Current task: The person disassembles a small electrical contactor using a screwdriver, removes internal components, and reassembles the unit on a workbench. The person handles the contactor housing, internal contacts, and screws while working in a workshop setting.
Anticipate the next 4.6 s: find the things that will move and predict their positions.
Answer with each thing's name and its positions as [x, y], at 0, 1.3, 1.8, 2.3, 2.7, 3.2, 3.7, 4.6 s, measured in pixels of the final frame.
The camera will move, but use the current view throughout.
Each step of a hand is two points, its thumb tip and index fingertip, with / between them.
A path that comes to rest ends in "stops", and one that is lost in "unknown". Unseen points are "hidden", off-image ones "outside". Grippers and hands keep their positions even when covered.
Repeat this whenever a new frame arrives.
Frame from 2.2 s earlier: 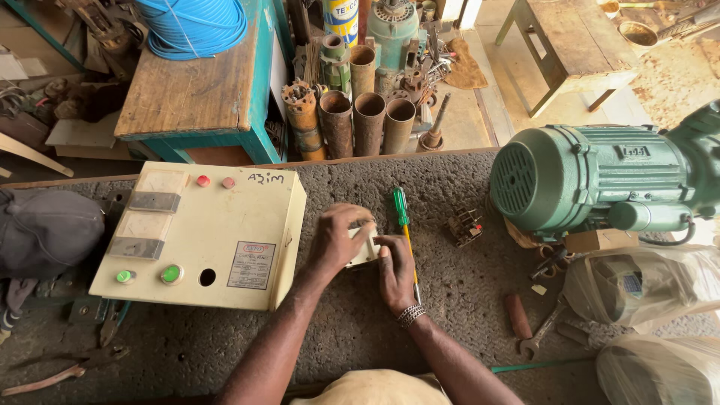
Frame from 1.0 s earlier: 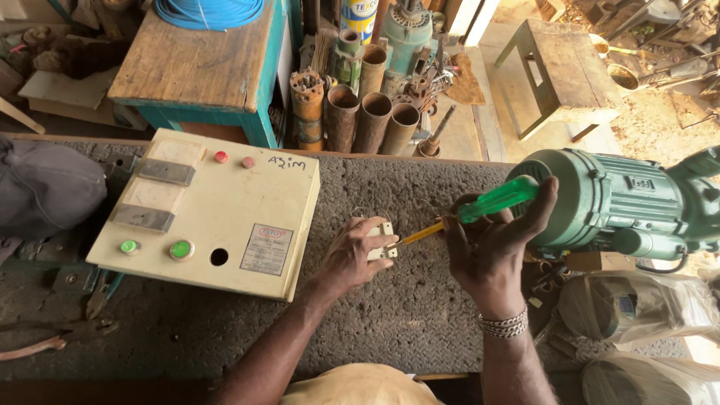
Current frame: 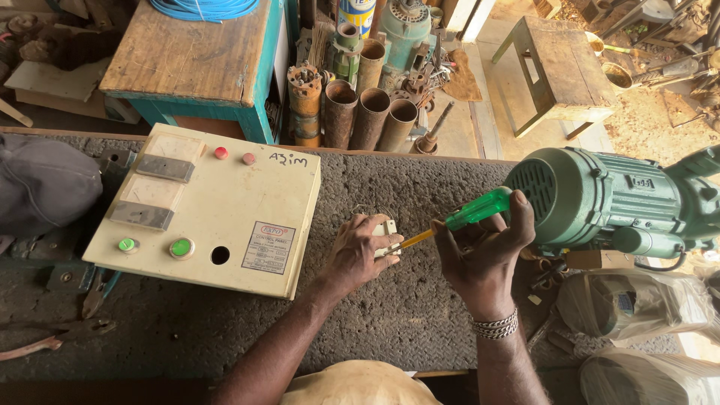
green-handled screwdriver: [448, 224] [445, 219] [448, 223] [443, 223] [429, 218] [440, 225] [451, 227] [431, 217]
left hand: [395, 265]/[397, 241] [392, 266]/[398, 241] [393, 267]/[398, 242] [389, 253]/[393, 248] [390, 256]/[391, 245] [405, 246]/[421, 241] [419, 245]/[426, 247] [401, 251]/[398, 240]
right hand: [441, 226]/[514, 196] [458, 202]/[502, 184] [465, 211]/[504, 183] [453, 230]/[470, 182] [405, 232]/[414, 217] [423, 238]/[432, 229] [429, 238]/[440, 224] [404, 232]/[407, 209]

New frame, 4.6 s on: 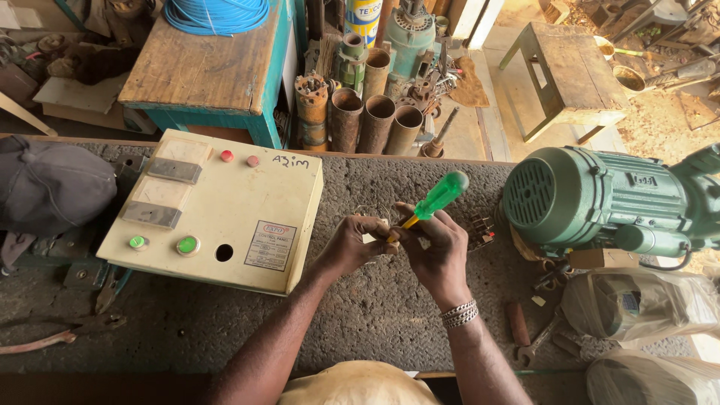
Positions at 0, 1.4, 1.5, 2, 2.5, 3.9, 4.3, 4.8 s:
green-handled screwdriver: [421, 214] [408, 210] [408, 211] [425, 212] [459, 246] [457, 265] stops
contactor housing: [378, 236] [374, 240] [375, 240] [378, 242] [379, 238] [377, 244] [365, 247] [367, 245]
cream contactor cover plate: [378, 235] [374, 239] [375, 239] [381, 241] [383, 235] [379, 241] [365, 244] [366, 242]
left hand: [397, 250]/[394, 240] [393, 254]/[399, 241] [393, 252]/[396, 240] [388, 262]/[390, 249] [382, 250]/[382, 248] [392, 260]/[364, 251] [376, 276]/[351, 219] [363, 264]/[352, 220]
right hand: [396, 230]/[399, 208] [398, 231]/[391, 211] [399, 235]/[393, 209] [422, 223]/[422, 189] [461, 260]/[464, 241] [380, 269]/[390, 228] [368, 290]/[393, 225] [376, 272]/[386, 233]

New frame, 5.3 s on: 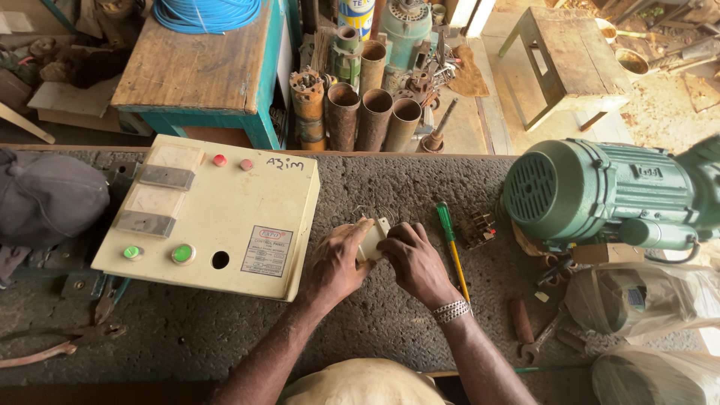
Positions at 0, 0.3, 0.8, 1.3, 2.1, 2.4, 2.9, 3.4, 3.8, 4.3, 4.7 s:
contactor housing: [370, 243] [369, 242] [372, 243] [374, 243] [374, 241] [372, 254] [362, 258] stops
cream contactor cover plate: [372, 240] [370, 239] [372, 239] [373, 240] [420, 265] [421, 263] [397, 275] stops
rusty E-shaped iron core: hidden hidden hidden hidden [375, 238] [375, 251] [370, 248] [366, 250] [365, 250] [369, 244] [369, 241]
left hand: [374, 259]/[365, 220] [371, 262]/[368, 218] [371, 261]/[369, 216] [372, 263]/[365, 204] [378, 266]/[367, 208] [384, 270]/[364, 234] [379, 273]/[362, 252] stops
right hand: [385, 254]/[383, 246] [385, 257]/[384, 249] [384, 258]/[382, 248] [414, 252]/[413, 246] [443, 272]/[444, 263] [416, 266]/[419, 252] [370, 250]/[380, 248] [369, 257]/[375, 246] [365, 258]/[374, 252] [364, 247]/[376, 249] [369, 239]/[371, 236]

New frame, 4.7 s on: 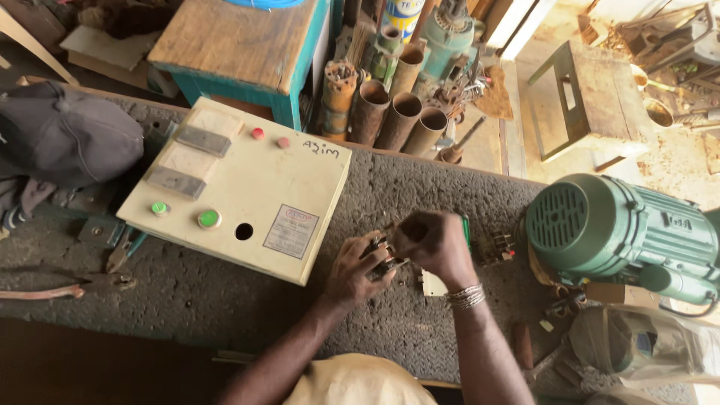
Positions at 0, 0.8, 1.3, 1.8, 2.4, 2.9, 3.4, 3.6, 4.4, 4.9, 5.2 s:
contactor housing: [384, 255] [390, 253] [390, 251] [388, 255] [386, 257] [386, 257] [388, 262] [387, 265] [391, 269] stops
rusty E-shaped iron core: [399, 237] [453, 243] [426, 234] [431, 238] stops
beige contactor coil: hidden [402, 245] [402, 245] [398, 252] [442, 227] [446, 234] [450, 241] [452, 244] [460, 256] stops
left hand: [394, 273]/[386, 250] [397, 270]/[389, 248] [396, 272]/[388, 248] [388, 274]/[387, 246] [399, 276]/[375, 233] [397, 277]/[378, 235] [391, 281]/[381, 243] [393, 282]/[384, 245] [389, 282]/[395, 250] stops
right hand: [398, 236]/[399, 233] [472, 243]/[457, 238] [427, 229]/[430, 226] [385, 261]/[394, 249] [432, 231]/[442, 230] [435, 232]/[445, 231] [412, 244]/[411, 240] [426, 245]/[426, 235] [396, 268]/[400, 259] [399, 269]/[408, 265] [398, 269]/[408, 267]

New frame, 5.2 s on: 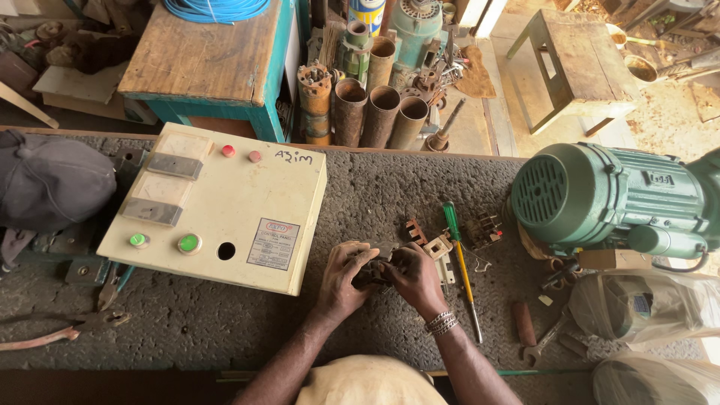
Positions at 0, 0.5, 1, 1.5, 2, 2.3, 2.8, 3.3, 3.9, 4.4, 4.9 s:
contactor housing: [376, 270] [373, 261] [402, 252] [404, 264] [402, 266] [394, 267] [391, 267] [395, 269] [393, 248] [361, 249] [315, 260]
small white plastic insert: hidden hidden [402, 251] [406, 263] [401, 265] [390, 263] [387, 264] [392, 266] [377, 229] [365, 196] [361, 206]
left hand: [382, 284]/[376, 249] [383, 277]/[362, 237] [415, 278]/[402, 228] [415, 293]/[405, 231] [408, 301]/[396, 232] [400, 300]/[390, 234] [397, 301]/[386, 236] [401, 301]/[397, 240] [398, 283]/[382, 218] [371, 283]/[345, 220] [301, 288]/[286, 226]
right hand: [384, 267]/[393, 264] [387, 269]/[387, 258] [430, 263]/[407, 239] [414, 267]/[398, 248] [421, 271]/[392, 248] [411, 272]/[391, 249] [409, 273]/[391, 252] [398, 267]/[388, 254] [414, 271]/[393, 257] [399, 253]/[398, 254] [360, 213]/[357, 184]

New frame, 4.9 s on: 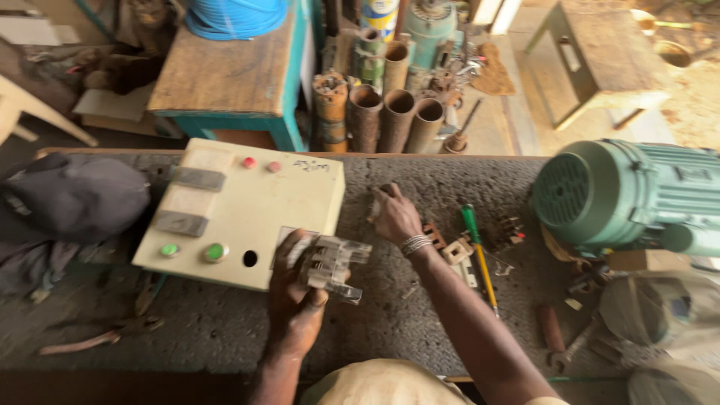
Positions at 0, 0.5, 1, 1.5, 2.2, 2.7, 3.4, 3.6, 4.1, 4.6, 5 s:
contactor housing: [331, 266] [357, 256] [357, 255] [362, 260] [369, 265] [377, 267] [372, 265] [372, 267] [366, 256] [397, 263] [388, 264]
small white plastic insert: [376, 210] [413, 213] [459, 241] [423, 246] hidden hidden hidden hidden [415, 254] [432, 255] hidden
left hand: [317, 294]/[302, 233] [324, 258]/[345, 223] [325, 257]/[347, 224] [329, 262]/[357, 226] [339, 266]/[368, 241] [343, 270]/[363, 234] [337, 269]/[347, 229] [343, 273]/[360, 229] [350, 254]/[375, 245] [405, 290]/[383, 233] [388, 283]/[386, 236]
right hand: [377, 216]/[374, 188] [419, 214]/[409, 202] [470, 243]/[438, 232] [429, 253]/[412, 240] [404, 266]/[398, 253] [405, 279]/[396, 248] [392, 280]/[395, 246] [392, 282]/[396, 248] [405, 269]/[407, 242] [425, 256]/[419, 239] [414, 267]/[389, 243]

